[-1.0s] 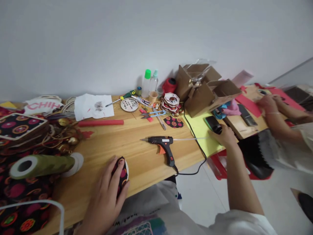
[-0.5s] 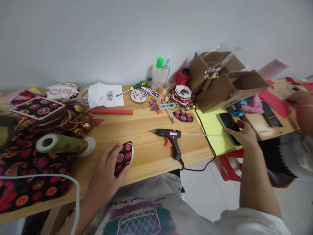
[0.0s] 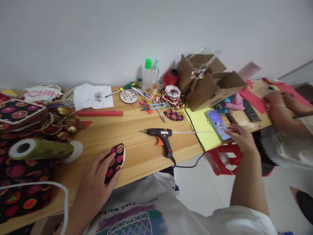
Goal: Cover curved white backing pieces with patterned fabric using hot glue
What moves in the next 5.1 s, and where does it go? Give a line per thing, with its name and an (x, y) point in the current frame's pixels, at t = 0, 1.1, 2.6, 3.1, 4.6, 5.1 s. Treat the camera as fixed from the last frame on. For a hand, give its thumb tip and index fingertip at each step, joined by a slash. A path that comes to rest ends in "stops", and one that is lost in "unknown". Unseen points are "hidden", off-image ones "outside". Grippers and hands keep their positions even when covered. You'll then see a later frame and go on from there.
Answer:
curved patterned fabric piece: (115, 161) (120, 155) (120, 157) (121, 158) (117, 163) (119, 150)
curved white backing piece: (123, 157) (129, 152) (129, 152) (130, 154) hidden (119, 160)
left hand: (118, 168)/(115, 154) (123, 165)/(123, 153) (123, 164)/(123, 153) (123, 165)/(123, 151) (123, 164)/(125, 156) (118, 145)/(120, 144)
right hand: (221, 129)/(227, 126) (226, 128)/(225, 128) (225, 120)/(227, 119) (160, 152)/(153, 153) (126, 155)/(123, 148) (123, 149)/(127, 158)

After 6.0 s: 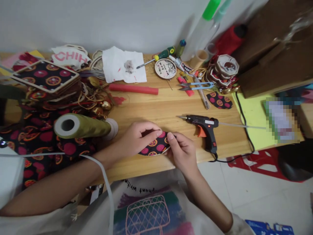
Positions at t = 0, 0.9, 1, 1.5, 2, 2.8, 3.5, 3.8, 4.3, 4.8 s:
curved patterned fabric piece: (156, 144) (170, 137) (171, 138) (171, 138) (162, 135) (173, 136) (154, 134) (154, 132) (154, 131) (154, 126)
curved white backing piece: hidden hidden hidden (172, 150) (172, 145) (172, 145) (172, 145) (166, 143) stops
left hand: (162, 132)/(163, 136) (161, 133)/(160, 140) (162, 136)/(160, 141) (162, 140)/(158, 144) (161, 139)/(164, 129) (157, 144)/(165, 135) (154, 132)/(159, 115) (151, 127)/(155, 120) (150, 126)/(156, 124) (154, 135)/(160, 119)
right hand: (167, 133)/(164, 145) (191, 131)/(181, 135) (193, 132)/(182, 132) (190, 132)/(186, 132) (168, 144)/(167, 144) (189, 127)/(189, 125) (175, 129)/(173, 123) (156, 150)/(158, 132) (158, 148)/(159, 131) (157, 149)/(161, 131)

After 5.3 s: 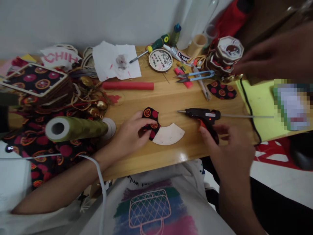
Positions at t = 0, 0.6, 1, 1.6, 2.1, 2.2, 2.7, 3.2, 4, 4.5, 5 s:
curved patterned fabric piece: (151, 121) (149, 119) (148, 117) stops
curved white backing piece: (168, 134) (169, 129) (168, 128) (168, 128) (164, 129) (163, 129) (162, 126) (163, 122) stops
black hot glue gun: (206, 118) (206, 118) (209, 120) (215, 118) (200, 124) (196, 125) (190, 126) (189, 126) (188, 126) (188, 125) (190, 124)
left hand: (149, 129)/(157, 125) (148, 125)/(154, 121) (147, 125)/(153, 120) (148, 125)/(154, 120) (146, 124)/(153, 119) (147, 124)/(153, 119) (148, 123)/(154, 121) (151, 126)/(153, 118) stops
right hand: (201, 127)/(211, 128) (196, 125)/(207, 126) (195, 131)/(202, 130) (198, 130)/(212, 133) (188, 136)/(204, 136) (187, 137)/(201, 136) (185, 137)/(199, 136) (184, 137)/(197, 136) (188, 135)/(192, 133) (191, 136)/(191, 131) (190, 135)/(198, 135)

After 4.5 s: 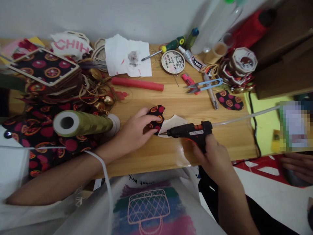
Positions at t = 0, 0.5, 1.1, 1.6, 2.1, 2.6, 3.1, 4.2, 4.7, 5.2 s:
black hot glue gun: (194, 132) (197, 132) (195, 132) (194, 130) (194, 130) (193, 131) (193, 131) (194, 129) (200, 126) (198, 124)
right hand: (194, 142)/(196, 138) (195, 142)/(202, 143) (190, 141)/(200, 142) (190, 140)/(200, 141) (190, 141)/(198, 140) (190, 141)/(198, 141) (190, 141)/(200, 142) (194, 140)/(203, 143) (195, 136)/(203, 134) (195, 134)/(200, 130)

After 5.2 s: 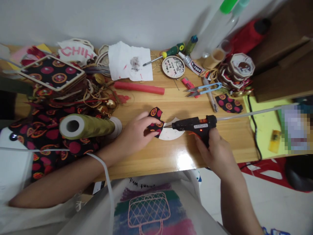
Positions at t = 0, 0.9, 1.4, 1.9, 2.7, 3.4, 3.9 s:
black hot glue gun: (199, 127) (196, 128) (196, 128) (196, 127) (197, 128) (195, 130) (191, 132)
right hand: (195, 136)/(200, 133) (194, 139)/(201, 139) (193, 139)/(199, 136) (193, 139)/(200, 137) (194, 138)/(204, 139) (191, 141)/(203, 143) (188, 143)/(197, 142)

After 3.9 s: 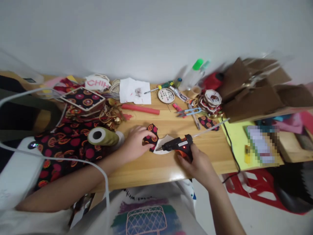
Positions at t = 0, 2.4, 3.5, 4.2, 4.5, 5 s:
curved patterned fabric piece: (151, 136) (156, 145) (152, 136) stops
curved white backing piece: (162, 144) (169, 154) (164, 145) stops
black hot glue gun: (181, 144) (184, 144) (187, 141) (187, 141) (189, 140) (186, 140)
left hand: (151, 144)/(154, 138) (151, 146)/(151, 145) (152, 141)/(156, 140) stops
right hand: (179, 153)/(186, 153) (178, 155)/(187, 155) (181, 150)/(191, 152) (185, 150)/(191, 151) stops

